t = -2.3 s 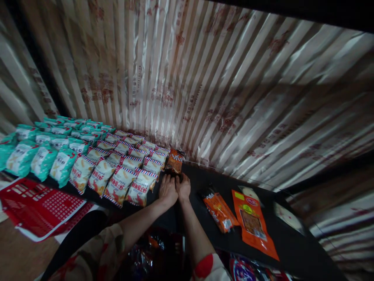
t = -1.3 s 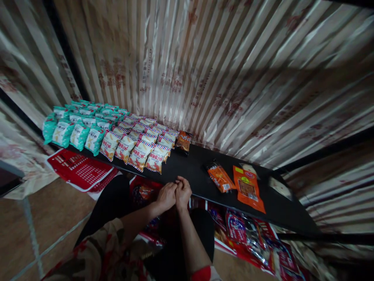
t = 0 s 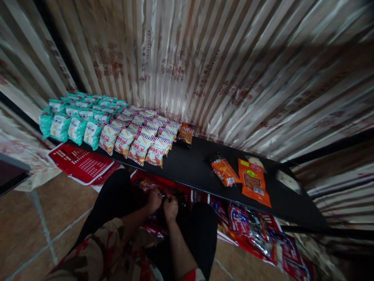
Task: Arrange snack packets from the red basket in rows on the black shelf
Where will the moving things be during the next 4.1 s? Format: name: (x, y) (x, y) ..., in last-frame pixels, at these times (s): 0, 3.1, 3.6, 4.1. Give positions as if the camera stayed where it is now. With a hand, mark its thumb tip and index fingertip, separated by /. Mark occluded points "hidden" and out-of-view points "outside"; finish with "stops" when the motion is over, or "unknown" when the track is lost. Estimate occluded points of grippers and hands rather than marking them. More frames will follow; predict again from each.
orange and black snack packet: hidden (159, 197) (156, 197) (153, 201)
left hand: (158, 195)/(161, 195) (153, 202)/(152, 196) (149, 200)/(149, 193) (148, 193)/(148, 191)
right hand: (169, 200)/(167, 196) (157, 201)/(158, 202) (161, 201)/(159, 200) (164, 204)/(162, 205)

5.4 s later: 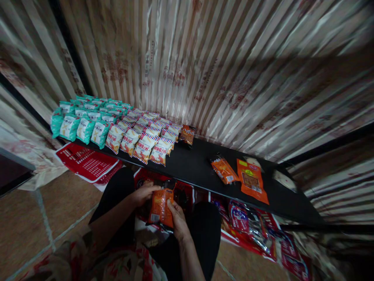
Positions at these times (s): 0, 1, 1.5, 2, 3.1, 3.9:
orange and black snack packet: (162, 205) (178, 193) (181, 190) (182, 183) (189, 180) (180, 178)
left hand: (162, 188)/(161, 188) (175, 196)/(173, 187) (178, 192)/(175, 184) (180, 187)/(177, 181) (180, 185)/(180, 177) (180, 178)/(179, 178)
right hand: (168, 200)/(164, 199) (182, 191)/(179, 189) (186, 187)/(182, 185) (184, 194)/(185, 188) (186, 193)/(194, 186) (176, 197)/(183, 185)

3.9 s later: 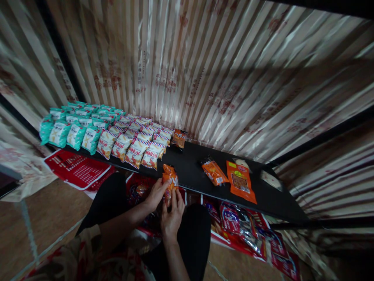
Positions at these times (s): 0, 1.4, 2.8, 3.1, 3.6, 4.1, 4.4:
orange and black snack packet: (170, 181) (169, 180) (177, 165) (178, 162) (180, 156) (181, 151) (181, 148)
left hand: (170, 181)/(170, 181) (170, 178)/(170, 176) (174, 174)/(173, 167) (175, 171)/(172, 163) (174, 168)/(172, 158) (173, 168)/(174, 155) (172, 166)/(174, 154)
right hand: (166, 200)/(173, 188) (174, 189)/(178, 183) (178, 171)/(178, 169) (178, 170)/(180, 166) (180, 164)/(183, 160) (181, 158)/(183, 154) (180, 155)/(183, 151)

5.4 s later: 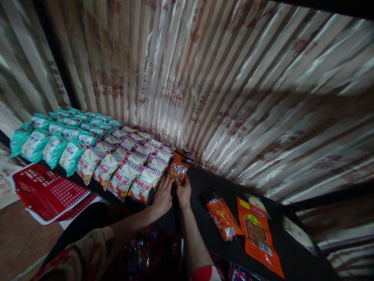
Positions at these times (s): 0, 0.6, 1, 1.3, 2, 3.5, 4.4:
right hand: (178, 179)/(181, 173) (178, 177)/(180, 172) (177, 176)/(180, 173) (177, 177)/(184, 174) (178, 176)/(184, 173) (178, 190)/(182, 183) (167, 211)/(165, 202)

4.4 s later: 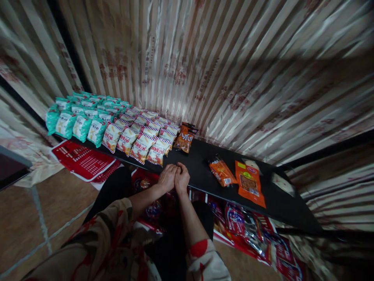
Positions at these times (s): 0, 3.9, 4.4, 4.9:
left hand: (177, 174)/(180, 169) (154, 193)/(156, 198) (153, 197)/(155, 193) (154, 191)/(158, 199)
right hand: (180, 168)/(177, 164) (146, 210)/(146, 211) (157, 196)/(161, 186) (155, 204)/(158, 186)

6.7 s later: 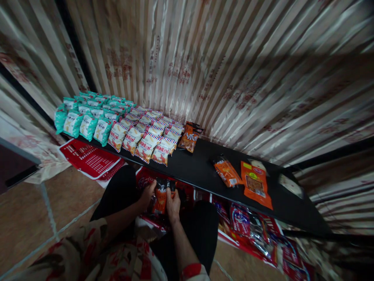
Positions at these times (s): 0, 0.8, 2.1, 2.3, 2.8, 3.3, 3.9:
orange and black snack packet: (161, 197) (162, 201) (168, 196) (171, 195) (179, 188) (181, 185) (182, 180)
left hand: (158, 180)/(162, 186) (165, 186)/(166, 184) (169, 174)/(170, 176) (171, 176)/(172, 180) (175, 186)/(176, 183) (176, 181)/(175, 182) (177, 174)/(175, 178)

